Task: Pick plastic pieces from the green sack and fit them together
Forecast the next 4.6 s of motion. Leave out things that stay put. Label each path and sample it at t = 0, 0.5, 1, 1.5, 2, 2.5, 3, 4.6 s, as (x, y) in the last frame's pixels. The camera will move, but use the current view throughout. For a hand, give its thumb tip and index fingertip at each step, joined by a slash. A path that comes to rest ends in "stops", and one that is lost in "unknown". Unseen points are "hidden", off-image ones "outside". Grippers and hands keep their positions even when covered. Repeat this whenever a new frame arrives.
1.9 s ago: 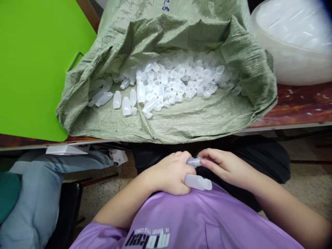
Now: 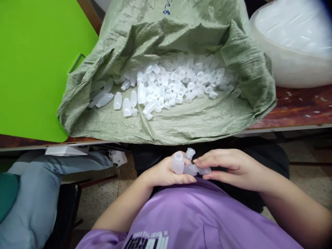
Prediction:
bunch of translucent plastic bottles: (184, 163) (191, 166) (191, 163) (189, 161) (190, 162) (188, 161) (197, 167) (196, 170)
small translucent plastic cap: (205, 170) (203, 173) (203, 171) (201, 165) (201, 167) (197, 166) hidden hidden
small translucent plastic cap: (213, 95) (213, 95) (213, 95) (213, 95) (213, 95) (214, 95) (206, 156) (210, 168)
left hand: (195, 182)/(197, 171) (200, 186)/(200, 178) (201, 183)/(199, 174) (197, 175)/(194, 171) (189, 171)/(187, 163) (199, 178)/(192, 176) (207, 184)/(201, 182) (202, 187)/(195, 179)
right hand: (208, 177)/(195, 171) (201, 168)/(201, 175) (203, 174)/(198, 172) (201, 169)/(194, 165) (223, 149)/(214, 146) (209, 98)/(215, 92) (205, 161)/(197, 153) (207, 171)/(202, 167)

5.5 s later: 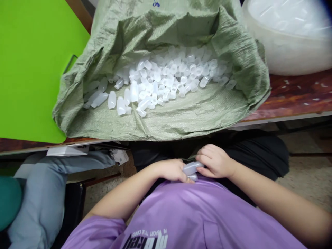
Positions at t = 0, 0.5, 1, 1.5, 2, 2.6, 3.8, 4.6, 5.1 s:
bunch of translucent plastic bottles: (123, 100) (123, 100) (123, 100) (123, 100) (123, 100) (125, 104) (116, 100) (117, 92) (119, 88)
left hand: (195, 186)/(186, 183) (196, 182)/(191, 179) (196, 146)/(184, 139) (187, 160)/(191, 151) (95, 108)/(99, 104) (136, 85)/(117, 85) (125, 102)/(112, 90) (125, 99)/(116, 87) (127, 93)/(122, 89)
right hand: (197, 168)/(197, 164) (190, 155)/(196, 165) (208, 138)/(206, 139) (221, 106)/(218, 100) (201, 90)/(204, 86) (198, 115)/(195, 110) stops

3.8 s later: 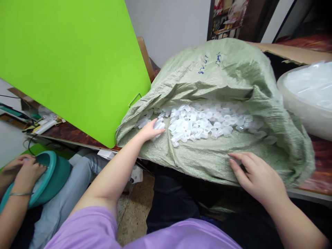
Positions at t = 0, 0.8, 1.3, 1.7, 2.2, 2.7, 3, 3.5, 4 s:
bunch of translucent plastic bottles: (158, 127) (160, 121) (163, 118) (160, 114) (195, 194) (204, 202) (205, 202) (203, 198) (205, 205)
small translucent plastic cap: hidden hidden hidden (243, 157) (222, 200) (221, 210) (220, 211) (220, 211) (220, 217)
left hand: (165, 130)/(157, 119) (165, 127)/(160, 117) (167, 123)/(164, 119) (171, 122)/(166, 116) (203, 212)/(208, 198) (208, 221)/(211, 210) (208, 219)/(211, 208) (210, 215)/(210, 204) (211, 219)/(209, 209)
right hand: (231, 163)/(229, 156) (230, 162)/(229, 156) (230, 163)/(229, 156) (236, 161)/(240, 148) (220, 211)/(216, 197) (219, 205)/(221, 215) (222, 215)/(217, 209) (219, 215)/(215, 207) (220, 219)/(217, 214)

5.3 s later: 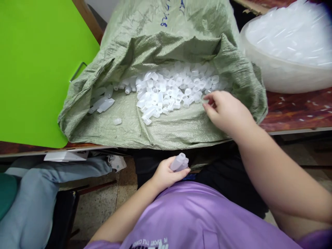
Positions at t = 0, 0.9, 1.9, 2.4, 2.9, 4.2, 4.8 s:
bunch of translucent plastic bottles: (179, 163) (190, 176) (193, 169) (193, 169) (192, 173) (179, 166) (182, 163)
small translucent plastic cap: (205, 101) (202, 165) (205, 165) (203, 167) (202, 172) hidden hidden
left hand: (189, 172)/(186, 164) (198, 188)/(198, 188) (200, 176)/(194, 176) (198, 177)/(195, 176) (194, 177)/(194, 175) (195, 164)/(191, 160) (194, 164)/(193, 161)
right hand: (204, 108)/(203, 104) (203, 170)/(193, 161) (205, 161)/(203, 164) (202, 169)/(199, 166) (199, 174)/(200, 175) (204, 163)/(203, 165) (183, 114)/(184, 106)

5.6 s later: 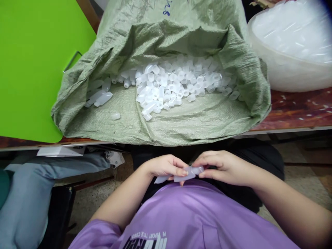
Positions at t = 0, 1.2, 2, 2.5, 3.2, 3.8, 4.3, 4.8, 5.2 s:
bunch of translucent plastic bottles: (182, 175) (185, 162) (187, 171) (186, 164) (186, 170) (173, 171) (175, 176) (185, 172) (189, 169)
small translucent plastic cap: (198, 169) (200, 161) (200, 170) (199, 164) (202, 173) hidden hidden hidden hidden
small translucent plastic cap: (191, 98) (191, 98) (191, 98) (191, 98) (191, 98) (191, 98) (198, 104) (196, 171) (197, 168)
left hand: (189, 175)/(191, 180) (191, 171)/(195, 160) (192, 166)/(192, 172) (192, 162)/(190, 165) (196, 166)/(192, 168) (191, 168)/(186, 154) (184, 187)/(183, 177) (197, 187)/(190, 179) (197, 182)/(191, 177)
right hand: (202, 177)/(193, 172) (200, 164)/(197, 156) (200, 170)/(202, 175) (200, 171)/(195, 161) (197, 175)/(207, 182) (207, 129)/(206, 130) (194, 114)/(195, 107) (198, 178)/(188, 175) (194, 166)/(190, 167)

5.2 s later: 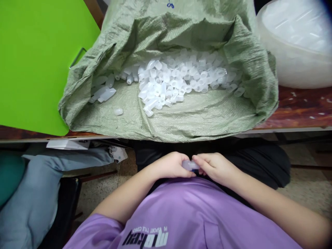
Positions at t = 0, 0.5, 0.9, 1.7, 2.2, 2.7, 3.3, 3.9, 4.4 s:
bunch of translucent plastic bottles: (188, 165) (187, 166) (187, 167) (188, 157) hidden hidden hidden hidden hidden
small translucent plastic cap: (197, 165) (196, 167) (195, 162) (194, 154) hidden hidden hidden hidden hidden
left hand: (196, 178)/(190, 173) (194, 179)/(188, 171) (192, 179)/(186, 173) (194, 168)/(190, 163) (181, 159)/(184, 148) (110, 111)/(111, 103) (105, 100)/(87, 76) (114, 95)/(105, 88) (119, 95)/(111, 93)
right hand: (194, 162)/(190, 164) (197, 169)/(190, 163) (194, 168)/(193, 169) (193, 159)/(193, 158) (218, 144)/(211, 142) (197, 92)/(204, 88) (200, 90)/(203, 89) (198, 93)/(201, 92) (198, 94)/(201, 94)

